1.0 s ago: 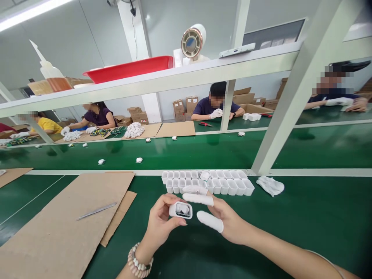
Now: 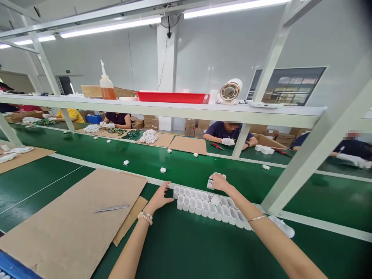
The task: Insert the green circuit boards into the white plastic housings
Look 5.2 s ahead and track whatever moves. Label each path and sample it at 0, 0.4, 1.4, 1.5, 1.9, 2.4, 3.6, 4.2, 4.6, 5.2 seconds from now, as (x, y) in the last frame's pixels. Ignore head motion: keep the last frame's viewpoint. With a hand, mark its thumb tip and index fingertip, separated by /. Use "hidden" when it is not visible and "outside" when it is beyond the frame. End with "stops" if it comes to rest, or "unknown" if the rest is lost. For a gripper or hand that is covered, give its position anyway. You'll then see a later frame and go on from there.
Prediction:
white plastic housing with circuit board: (211, 184) outside stops
white plastic housing: (176, 191) (175, 189) (197, 190) (201, 193) (201, 195) (200, 196) (205, 201) (209, 203) (216, 208) (219, 208)
green circuit board with white padding: (163, 170) (163, 170) (219, 191) (221, 196) (219, 198) (216, 197) (222, 200) (221, 204) (222, 208) (222, 209)
left hand: (173, 200)/(171, 184) (176, 198)/(177, 188) (196, 197)/(203, 181) (202, 201)/(209, 185) (201, 202)/(210, 186) (200, 203)/(207, 188) (214, 214)/(214, 191) (213, 215)/(220, 192) (221, 222)/(229, 196) (220, 219)/(229, 194)
right hand: (206, 180)/(208, 177) (178, 177)/(178, 174) (219, 204)/(220, 182) (222, 206)/(223, 184) (222, 207)/(219, 187) (220, 205)/(215, 187) (230, 218)/(221, 189) (229, 213)/(211, 177) (231, 218)/(212, 177) (231, 217)/(214, 175)

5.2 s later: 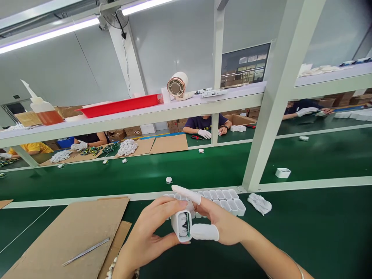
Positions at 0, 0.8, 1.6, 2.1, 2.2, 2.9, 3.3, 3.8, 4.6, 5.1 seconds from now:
white plastic housing: (181, 226) (188, 207) (191, 243) (195, 244) (194, 244) (187, 227) (174, 192) (199, 180) stops
white plastic housing: hidden hidden hidden hidden hidden hidden (165, 216) (167, 216) (160, 202) (171, 211)
green circuit board with white padding: (184, 226) (187, 208) (187, 238) (189, 240) (188, 240) (187, 228) hidden hidden hidden hidden
green circuit board with white padding: (169, 180) (169, 180) (169, 180) (169, 180) (169, 180) (169, 180) (169, 180) (169, 180) (226, 182) (177, 205)
left hand: (186, 237)/(188, 206) (178, 211)/(188, 197) (183, 258)/(194, 235) (184, 261)/(196, 242) (183, 260)/(196, 240) (190, 250)/(190, 217) (174, 200)/(168, 185) (162, 225)/(165, 217) (165, 203)/(163, 202) (175, 220)/(175, 199)
right hand: (190, 235)/(175, 185) (186, 222)/(170, 198) (188, 229)/(180, 211) (187, 230)/(178, 208) (188, 231)/(179, 208) (184, 230)/(166, 203) (177, 191)/(173, 181) (195, 171)/(196, 168) (224, 175)/(228, 172) (203, 188)/(202, 173)

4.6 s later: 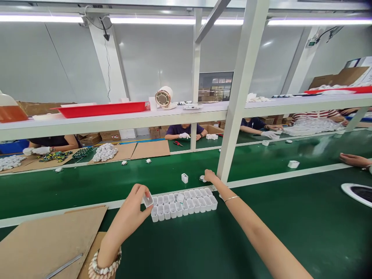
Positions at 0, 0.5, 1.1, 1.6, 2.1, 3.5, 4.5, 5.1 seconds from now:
white plastic housing: (148, 200) (159, 204) (166, 212) (166, 211) (167, 211) (171, 201) (179, 203) (178, 206)
green circuit board with white padding: (203, 178) (177, 177) (188, 202) (188, 201) (186, 202) (194, 186) (198, 193) (200, 193)
left hand: (151, 202)/(149, 201) (162, 213)/(161, 195) (163, 206)/(171, 201) (163, 207)/(171, 201) (165, 207)/(173, 201) (170, 201)/(172, 193) (166, 206)/(174, 198) (166, 207)/(175, 199)
right hand: (202, 176)/(204, 174) (185, 185)/(184, 173) (189, 223)/(186, 205) (187, 222)/(185, 209) (187, 222)/(183, 212) (180, 216)/(178, 189) (181, 231)/(178, 202) (183, 240)/(181, 201)

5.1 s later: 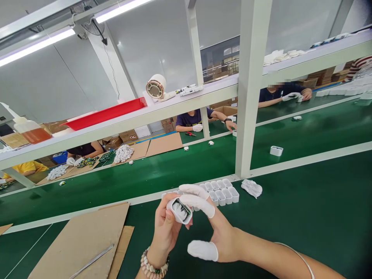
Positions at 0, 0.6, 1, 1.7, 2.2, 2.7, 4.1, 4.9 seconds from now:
white plastic housing: (180, 211) (184, 207) (183, 206) (177, 208) (177, 213) (177, 212) (193, 227) (187, 215)
green circuit board with white padding: (181, 210) (187, 207) (184, 207) (179, 207) (179, 212) (179, 211) (196, 230) (188, 214)
left hand: (168, 210)/(180, 199) (177, 213)/(182, 199) (181, 208)/(188, 198) (169, 196)/(182, 198) (170, 200)/(183, 201) (172, 197)/(183, 198) (196, 200)/(199, 215) (188, 195)/(192, 208)
right hand: (188, 248)/(180, 206) (186, 227)/(191, 208) (188, 213)/(193, 213) (212, 190)/(220, 195) (249, 185)/(254, 188) (247, 182)/(257, 184) (193, 240)/(173, 195) (193, 206)/(186, 191)

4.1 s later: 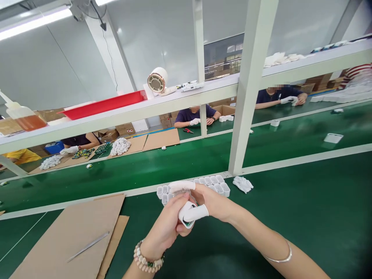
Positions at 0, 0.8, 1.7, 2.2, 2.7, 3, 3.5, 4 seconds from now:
white plastic housing: (187, 215) (178, 201) (190, 204) (188, 209) (184, 209) (187, 210) (186, 211) (185, 207)
green circuit board with white padding: (189, 218) (182, 204) (187, 204) (188, 212) (185, 209) (186, 211) (186, 210) (185, 206)
left hand: (191, 192)/(193, 205) (183, 186)/(186, 199) (195, 219)/(194, 218) (195, 228)/(193, 227) (192, 221)/(194, 225) (192, 223)/(193, 228) (193, 223)/(193, 230) (191, 217)/(193, 223)
right hand: (186, 225)/(169, 186) (188, 196)/(182, 183) (194, 202)/(184, 203) (188, 211)/(181, 206) (189, 213)/(178, 202) (192, 215)/(177, 198) (187, 213)/(176, 200) (186, 202)/(176, 195)

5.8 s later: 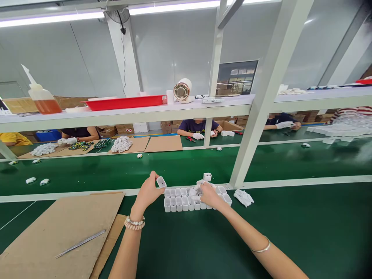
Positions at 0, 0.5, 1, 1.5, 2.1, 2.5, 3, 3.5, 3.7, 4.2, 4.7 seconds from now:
white plastic housing: (161, 182) (171, 186) (177, 188) (181, 195) (183, 199) (184, 199) (185, 200) (190, 200) (192, 201) (192, 204) (193, 194)
green circuit board with white padding: (198, 189) (208, 173) (212, 170) (204, 197) (201, 198) (200, 199) (199, 199) (194, 202) (195, 202) (196, 198) (197, 194)
left hand: (163, 187)/(160, 182) (175, 192)/(170, 185) (178, 196)/(177, 185) (172, 186)/(182, 190) (177, 185)/(185, 194) (178, 185)/(186, 194) (180, 186)/(187, 196) (182, 185)/(191, 197) (183, 184)/(192, 197) (194, 192)/(192, 202) (186, 179)/(192, 190)
right hand: (197, 195)/(198, 192) (207, 174)/(208, 172) (207, 169)/(207, 167) (208, 207)/(205, 186) (205, 209)/(202, 187) (204, 210)/(199, 191) (203, 211)/(202, 189) (203, 218)/(193, 196) (206, 206)/(196, 194) (203, 208)/(197, 205) (195, 203)/(191, 186)

